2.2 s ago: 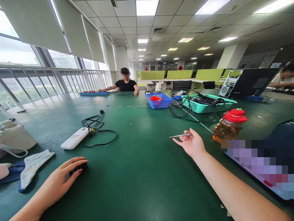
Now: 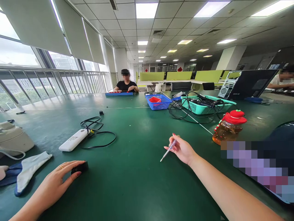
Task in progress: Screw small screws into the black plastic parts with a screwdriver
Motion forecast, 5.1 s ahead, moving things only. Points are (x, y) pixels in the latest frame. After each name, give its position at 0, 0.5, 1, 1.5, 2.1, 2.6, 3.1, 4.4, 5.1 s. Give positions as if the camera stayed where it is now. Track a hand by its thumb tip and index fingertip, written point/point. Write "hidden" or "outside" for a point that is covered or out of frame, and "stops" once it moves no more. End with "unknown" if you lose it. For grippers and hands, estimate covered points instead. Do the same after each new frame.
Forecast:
small screwdriver with clear handle: (169, 150) (170, 151) (169, 152) (168, 151) (161, 160) (158, 165) (152, 168) (157, 162) (156, 158)
black plastic housing: (80, 168) (134, 162) (149, 149) (147, 149) stops
left hand: (80, 173)/(84, 163) (135, 166)/(140, 157) (150, 150)/(153, 146) (149, 152)/(151, 144) (149, 152)/(149, 145) stops
right hand: (172, 133)/(172, 142) (173, 133)/(173, 142) (172, 133)/(172, 143) (172, 134)/(172, 143) (160, 159)/(160, 162) (156, 165)/(156, 167) (151, 170)/(152, 170) (155, 164)/(154, 165) (155, 161)/(155, 162)

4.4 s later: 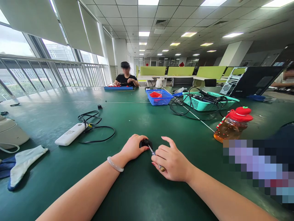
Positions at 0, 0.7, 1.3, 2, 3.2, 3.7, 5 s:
small screwdriver with clear handle: (157, 159) (156, 155) (156, 162) (157, 153) (166, 142) (163, 144) (160, 147)
small black insert with metal contacts: hidden hidden hidden (147, 138) (159, 141) stops
right hand: (154, 161)/(154, 162) (155, 158)/(155, 158) (154, 163)/(154, 164) (155, 155)/(155, 156) (165, 137)/(163, 143) (162, 140)/(160, 146) (158, 147)/(156, 147)

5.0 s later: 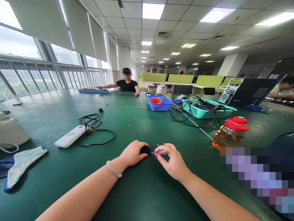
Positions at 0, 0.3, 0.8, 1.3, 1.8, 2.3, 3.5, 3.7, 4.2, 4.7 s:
small screwdriver with clear handle: (159, 152) (161, 153) (163, 147) (164, 147) (161, 152) (159, 151) (172, 142) (167, 148) (166, 145) (175, 145)
black plastic housing: (145, 151) (145, 151) (145, 151) (146, 153) (146, 152) (147, 151) (147, 151) (147, 152) (147, 151) (152, 162)
small black insert with metal contacts: (158, 146) (158, 146) (158, 146) (158, 146) (158, 146) (158, 146) (158, 146) (158, 146) (154, 151) hidden
left hand: (147, 155)/(149, 147) (148, 155)/(149, 147) (147, 156)/(148, 148) (149, 158)/(149, 149) (148, 158)/(149, 149) (149, 155)/(152, 146) (149, 152)/(151, 143) (150, 156)/(153, 148) (150, 157)/(152, 144) (156, 168)/(158, 161)
right hand: (157, 153)/(156, 153) (157, 152)/(158, 153) (161, 145)/(164, 141) (162, 147)/(162, 140) (160, 152)/(158, 146) (157, 152)/(155, 148) (170, 140)/(171, 138) (167, 144)/(166, 141) (166, 143)/(166, 140) (171, 141)/(171, 138)

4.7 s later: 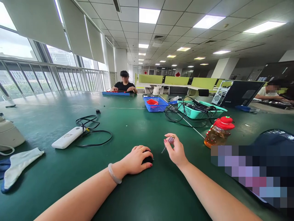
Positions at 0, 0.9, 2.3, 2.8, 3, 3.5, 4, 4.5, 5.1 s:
black plastic housing: (147, 160) (82, 169) (73, 165) (75, 166) stops
left hand: (152, 166)/(153, 159) (85, 172)/(90, 165) (73, 164)/(75, 158) (72, 162)/(71, 154) (71, 162)/(71, 152) (74, 165)/(78, 161) (78, 170)/(81, 158) (69, 167)/(71, 159) (81, 171)/(86, 159)
right hand: (166, 139)/(165, 137) (162, 143)/(161, 141) stops

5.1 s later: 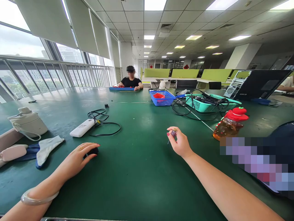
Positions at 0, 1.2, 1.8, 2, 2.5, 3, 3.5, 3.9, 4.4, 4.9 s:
small screwdriver with clear handle: (172, 134) (172, 135) (172, 135) (172, 135) (172, 135) (172, 135) (172, 135) (172, 135) (170, 135) (154, 155)
black plastic housing: (92, 152) (89, 150) (90, 151) (89, 153) (90, 150) (90, 151) (93, 152) (138, 148) (154, 142) (153, 143)
left hand: (96, 155)/(99, 146) (93, 153)/(96, 144) (93, 154)/(95, 145) (93, 154)/(94, 146) (92, 152)/(94, 145) (92, 150)/(94, 145) (94, 156)/(97, 147) (136, 154)/(142, 146) (157, 146)/(159, 140) (154, 146)/(157, 139)
right hand: (169, 133)/(168, 131) (169, 134)/(168, 131) (169, 134)/(168, 132) (169, 134)/(167, 132) (169, 134)/(167, 132) (169, 134)/(167, 132) (169, 134)/(167, 132) (168, 133)/(167, 131) (166, 135)/(165, 132) (151, 155)/(150, 157)

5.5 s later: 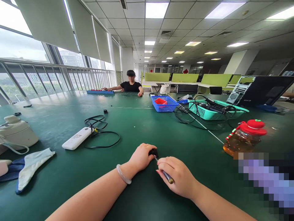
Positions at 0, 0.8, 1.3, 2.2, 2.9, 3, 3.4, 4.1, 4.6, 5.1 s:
small screwdriver with clear handle: (164, 172) (162, 173) (160, 175) (162, 176) (166, 168) (169, 163) (173, 153) (170, 158) (172, 158) (175, 154)
small black insert with metal contacts: hidden hidden hidden hidden (156, 148) (157, 148) (162, 145) stops
left hand: (152, 156)/(157, 149) (152, 154)/(156, 147) (152, 154)/(156, 147) (153, 157)/(157, 150) (155, 159)/(157, 144) (155, 159)/(157, 143) (156, 160)/(158, 144) (156, 162)/(158, 145) (157, 162)/(159, 146) (155, 151)/(158, 144)
right hand: (160, 169)/(158, 172) (165, 175)/(157, 178) (164, 178)/(160, 182) (166, 179)/(162, 182) (166, 170)/(161, 172) (167, 163)/(163, 166) (169, 150)/(168, 151) (166, 158)/(164, 160) (166, 159)/(163, 158) (171, 153)/(167, 153)

